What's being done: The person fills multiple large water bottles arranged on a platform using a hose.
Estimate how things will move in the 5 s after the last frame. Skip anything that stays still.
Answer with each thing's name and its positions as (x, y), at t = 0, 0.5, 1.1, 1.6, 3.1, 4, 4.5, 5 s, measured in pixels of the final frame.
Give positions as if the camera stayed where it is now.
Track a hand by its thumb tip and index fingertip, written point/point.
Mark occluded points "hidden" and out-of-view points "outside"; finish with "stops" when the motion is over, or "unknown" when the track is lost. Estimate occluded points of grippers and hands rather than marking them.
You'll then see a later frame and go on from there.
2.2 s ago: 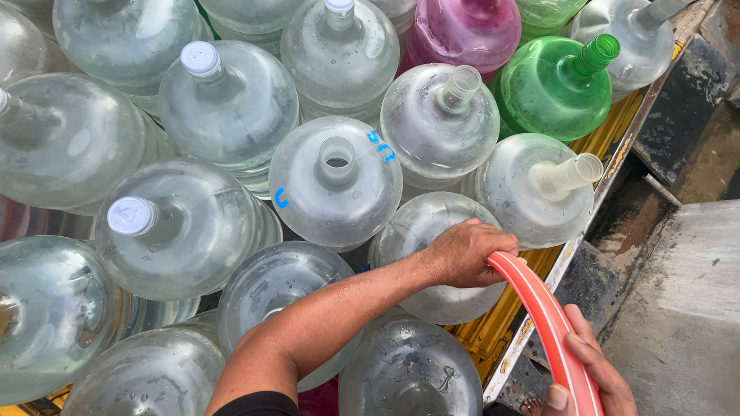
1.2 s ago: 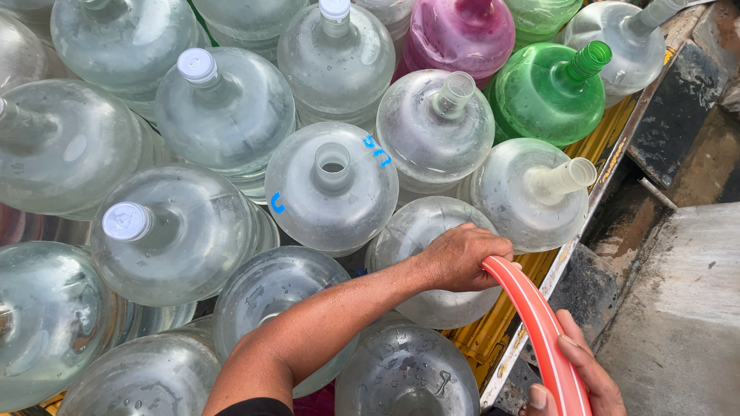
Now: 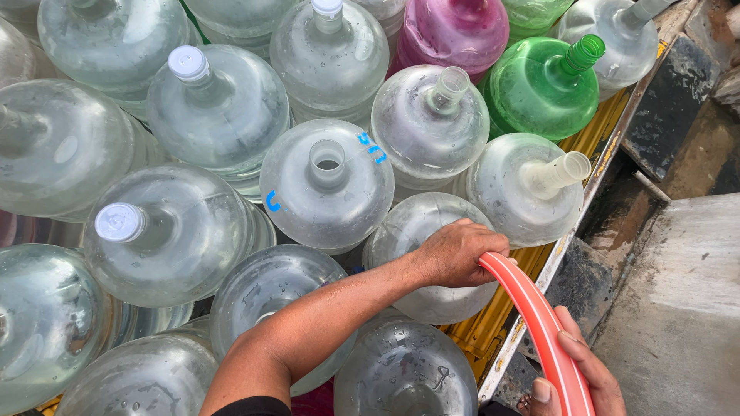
red hose with white stripes: (540, 318) (546, 325) (543, 323) (544, 322) (575, 296) (507, 316) (512, 313) (527, 313)
left hand: (509, 270)/(493, 261) (511, 273)/(495, 264) (511, 274)/(496, 264) (510, 275)/(495, 263) (467, 289)/(495, 238) (495, 285)/(480, 271) (500, 280)/(483, 271) (499, 278)/(481, 267)
right hand: (536, 369)/(558, 337) (540, 372)/(564, 339) (540, 375)/(565, 343) (543, 375)/(564, 344) (646, 352)/(633, 328) (512, 373)/(519, 340) (516, 379)/(522, 351) (547, 376)/(550, 352)

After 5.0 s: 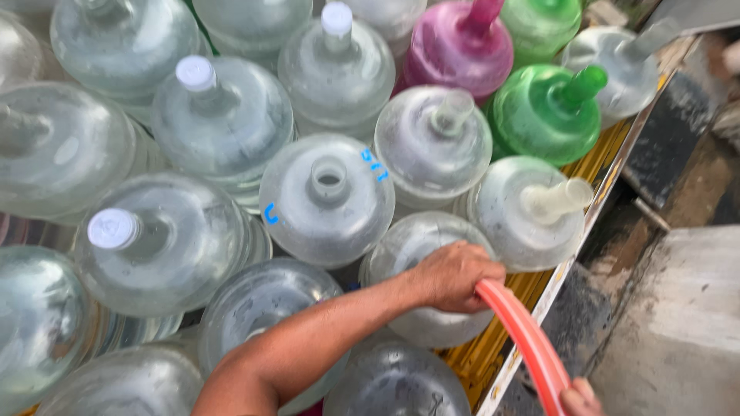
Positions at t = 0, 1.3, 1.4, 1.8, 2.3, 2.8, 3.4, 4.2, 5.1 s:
red hose with white stripes: (528, 336) (545, 348) (546, 348) (568, 376) (553, 381) (527, 344) (526, 347) (525, 345) (521, 342)
right hand: (548, 402)/(551, 377) outside outside outside/(590, 411) outside/(576, 405) (555, 375)/(546, 343) (555, 374)/(541, 346) (552, 368)/(540, 344) (533, 363)/(535, 346)

